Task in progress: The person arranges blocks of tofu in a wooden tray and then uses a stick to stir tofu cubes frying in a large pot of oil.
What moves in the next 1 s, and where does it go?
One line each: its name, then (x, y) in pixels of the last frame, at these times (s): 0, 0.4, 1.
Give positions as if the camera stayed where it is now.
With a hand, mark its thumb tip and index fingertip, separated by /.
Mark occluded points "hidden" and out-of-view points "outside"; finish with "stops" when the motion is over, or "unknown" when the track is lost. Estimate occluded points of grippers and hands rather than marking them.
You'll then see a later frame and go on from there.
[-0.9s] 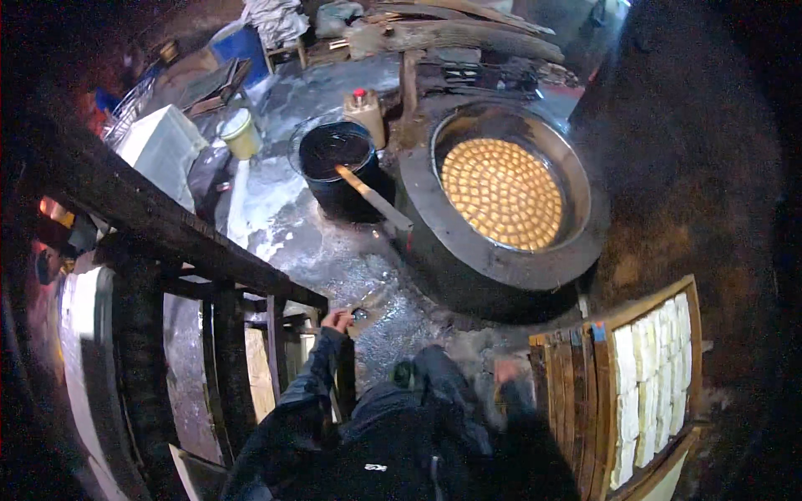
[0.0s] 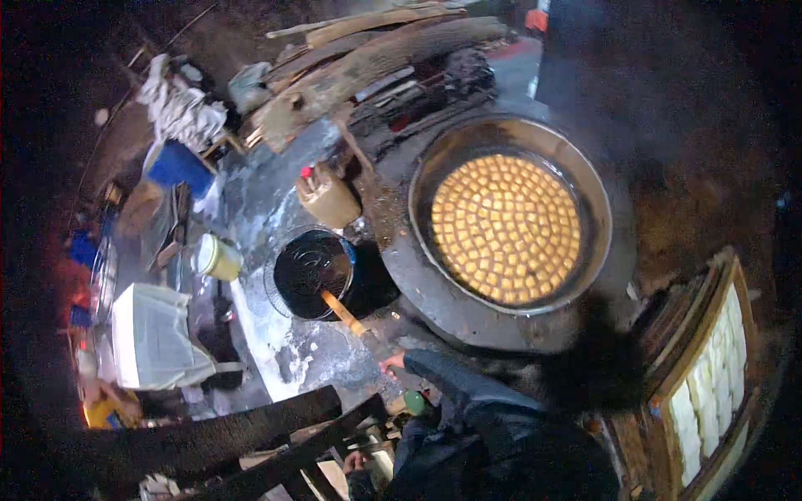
wire skimmer with long wooden handle: (341, 311) (461, 289) (536, 254)
small metal knife: (377, 455) (365, 434) (363, 452)
left hand: (363, 459)/(367, 460) (348, 417)/(348, 416) (348, 446)/(347, 446)
right hand: (377, 375)/(380, 377) (475, 376)/(476, 367) (527, 307)/(527, 300)

